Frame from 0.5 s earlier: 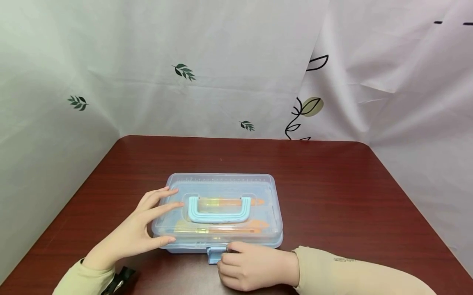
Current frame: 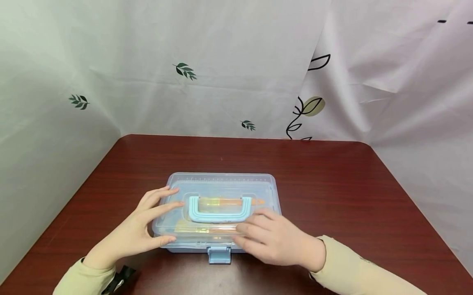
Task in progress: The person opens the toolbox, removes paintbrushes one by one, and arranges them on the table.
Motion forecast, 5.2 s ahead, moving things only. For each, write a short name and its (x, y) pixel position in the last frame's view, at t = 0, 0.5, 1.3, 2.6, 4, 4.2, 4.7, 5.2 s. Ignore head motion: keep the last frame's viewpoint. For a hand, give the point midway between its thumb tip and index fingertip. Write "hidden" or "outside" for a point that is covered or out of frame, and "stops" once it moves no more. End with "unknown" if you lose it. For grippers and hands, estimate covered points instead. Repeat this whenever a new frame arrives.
left hand: (175, 224) (176, 224) (174, 225) (172, 222) (159, 207) (160, 215) (159, 213) (158, 200)
right hand: (234, 241) (260, 222) (263, 226) (256, 221) (272, 215) (272, 214) (272, 210) (274, 201)

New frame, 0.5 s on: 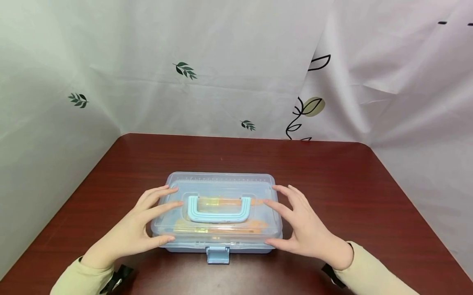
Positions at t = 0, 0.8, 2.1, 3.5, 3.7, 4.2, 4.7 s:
left hand: (175, 224) (173, 225) (171, 222) (158, 206) (158, 215) (158, 213) (157, 199)
right hand: (259, 223) (262, 226) (255, 221) (271, 215) (271, 214) (271, 211) (273, 201)

